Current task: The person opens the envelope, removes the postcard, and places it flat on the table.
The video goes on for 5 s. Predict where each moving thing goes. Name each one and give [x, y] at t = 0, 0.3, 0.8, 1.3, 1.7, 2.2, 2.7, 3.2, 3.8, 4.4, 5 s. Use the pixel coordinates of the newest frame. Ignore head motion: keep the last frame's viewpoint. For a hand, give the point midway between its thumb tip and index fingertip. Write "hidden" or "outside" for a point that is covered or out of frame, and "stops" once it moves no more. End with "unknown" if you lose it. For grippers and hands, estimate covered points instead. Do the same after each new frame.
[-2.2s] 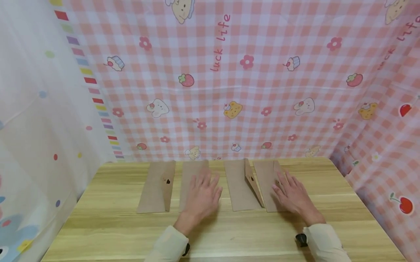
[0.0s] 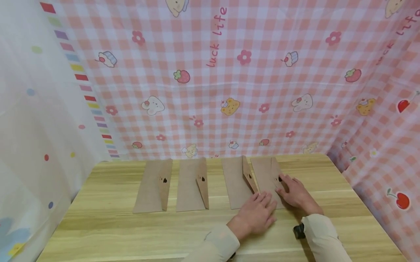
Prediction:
right hand: [275, 180] [275, 180] [275, 179] [275, 179] [276, 180] [276, 179] [276, 179] [276, 178] [277, 177] [279, 175] [281, 173]

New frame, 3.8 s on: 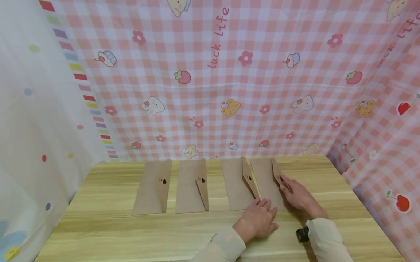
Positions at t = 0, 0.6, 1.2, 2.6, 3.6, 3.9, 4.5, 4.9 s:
right hand: [277, 178] [279, 176] [281, 174] [292, 177] [285, 177] stops

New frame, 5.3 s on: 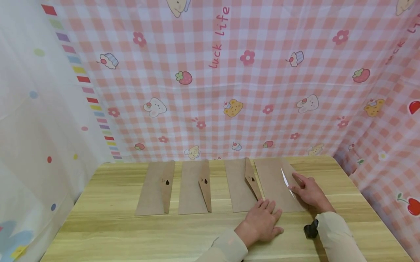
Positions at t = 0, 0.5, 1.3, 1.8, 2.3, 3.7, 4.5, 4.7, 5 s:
white postcard with blue print: [286, 180] [288, 181] [289, 182] [290, 181] [290, 181] [293, 184] stops

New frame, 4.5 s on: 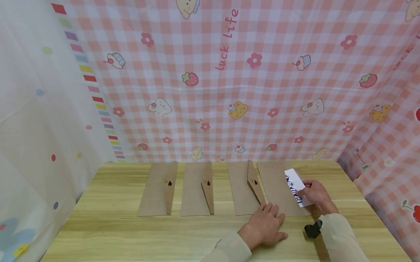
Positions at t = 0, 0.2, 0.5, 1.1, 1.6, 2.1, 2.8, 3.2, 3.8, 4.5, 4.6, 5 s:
white postcard with blue print: [297, 188] [297, 188] [297, 188] [298, 188] [298, 188] [299, 187] [301, 187] [302, 186] [306, 186] [312, 186] [313, 186] [315, 189]
right hand: [295, 186] [295, 186] [295, 184] [296, 182] [298, 182] [297, 182] [300, 181] [304, 178] [309, 177] [317, 176] [318, 177] [320, 178]

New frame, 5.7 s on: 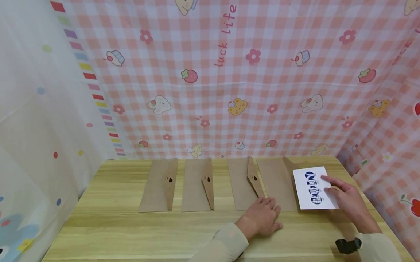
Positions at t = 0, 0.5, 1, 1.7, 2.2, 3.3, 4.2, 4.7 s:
white postcard with blue print: [314, 188] [318, 193] [320, 201] [320, 210] [320, 219] [315, 229] [313, 236] [311, 236]
right hand: [317, 178] [320, 181] [318, 188] [317, 195] [316, 203] [311, 214] [309, 219] [309, 219]

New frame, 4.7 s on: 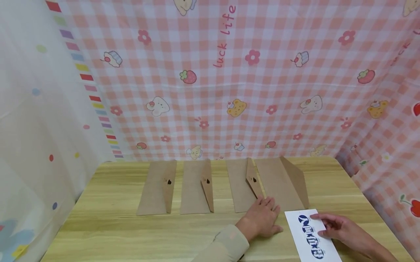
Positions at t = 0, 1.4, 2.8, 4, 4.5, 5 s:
right hand: [309, 220] [308, 218] [308, 215] [301, 194] [289, 189] [279, 185]

